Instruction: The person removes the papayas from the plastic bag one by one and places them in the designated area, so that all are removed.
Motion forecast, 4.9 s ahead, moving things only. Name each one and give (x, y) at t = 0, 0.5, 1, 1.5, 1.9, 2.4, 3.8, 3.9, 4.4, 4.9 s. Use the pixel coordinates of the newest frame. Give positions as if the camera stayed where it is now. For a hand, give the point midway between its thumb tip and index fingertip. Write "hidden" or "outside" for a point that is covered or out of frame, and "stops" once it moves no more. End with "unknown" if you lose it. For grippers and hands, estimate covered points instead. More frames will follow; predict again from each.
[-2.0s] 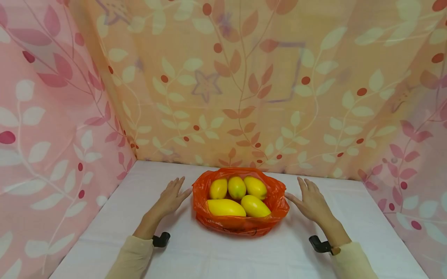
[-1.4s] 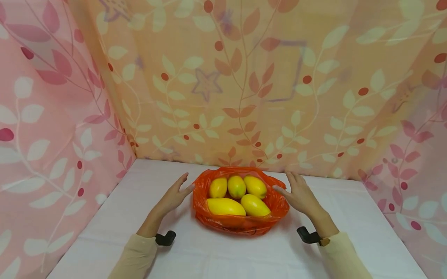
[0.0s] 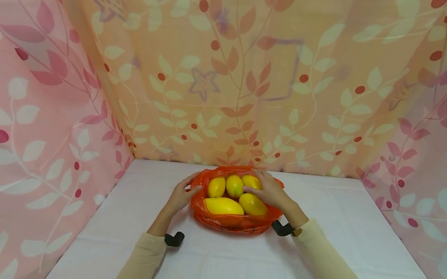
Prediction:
right hand: (246, 179) (233, 186) (224, 195) (217, 205) (216, 209) (216, 209) (218, 207) (218, 206) (220, 202) (221, 198)

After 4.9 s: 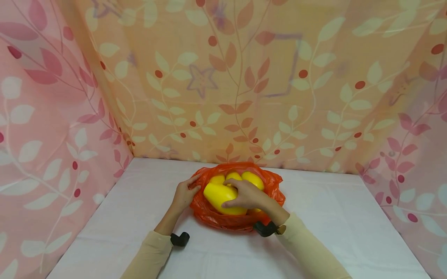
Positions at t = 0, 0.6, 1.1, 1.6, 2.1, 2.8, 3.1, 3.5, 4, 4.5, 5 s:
large long yellow papaya: (225, 199) (228, 192) (235, 186) (240, 178) (242, 173) (251, 168) (256, 166) (260, 163) (268, 161) (281, 158) (287, 159)
right hand: (221, 196) (225, 190) (231, 182) (237, 175) (240, 169) (248, 162) (252, 161) (257, 159) (267, 156) (280, 153) (287, 153)

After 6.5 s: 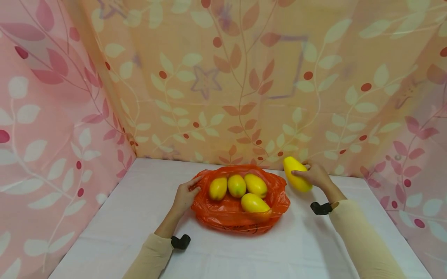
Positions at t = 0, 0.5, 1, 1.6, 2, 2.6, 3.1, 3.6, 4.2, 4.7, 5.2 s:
right hand: (298, 168) (297, 172) (297, 171) (298, 171) (299, 169) (299, 159) (288, 156) (274, 162) (259, 174) (254, 185) (252, 194)

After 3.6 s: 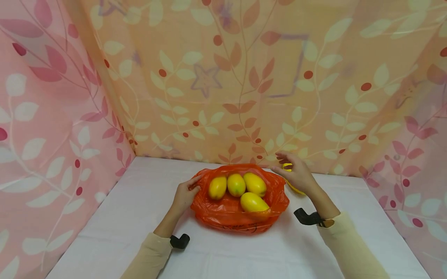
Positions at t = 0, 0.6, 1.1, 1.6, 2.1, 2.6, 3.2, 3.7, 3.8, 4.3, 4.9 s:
right hand: (274, 161) (259, 174) (254, 184) (252, 194) (251, 202) (248, 204) (247, 204) unknown

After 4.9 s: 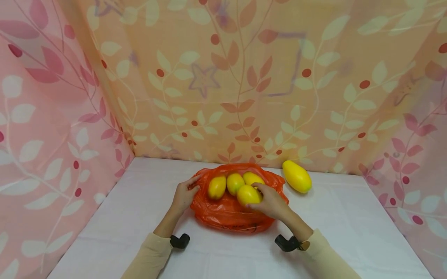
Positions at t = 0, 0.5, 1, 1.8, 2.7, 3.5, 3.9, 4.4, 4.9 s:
smaller oval yellow papaya: (250, 197) (253, 190) (256, 184) (259, 178) (262, 175) (267, 171) (271, 168) (282, 163) (289, 159)
right hand: (248, 196) (250, 187) (253, 180) (256, 174) (261, 170) (266, 166) (271, 163) (282, 158) (291, 154)

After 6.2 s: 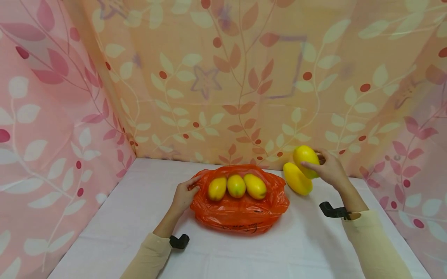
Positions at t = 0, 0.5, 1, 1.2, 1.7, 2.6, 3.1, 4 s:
smaller oval yellow papaya: (307, 161) (312, 163) (316, 165) (317, 165) (320, 169) (322, 178) (319, 179) (318, 181)
right hand: (307, 155) (312, 157) (316, 159) (317, 159) (322, 163) (324, 172) (323, 174) (321, 176)

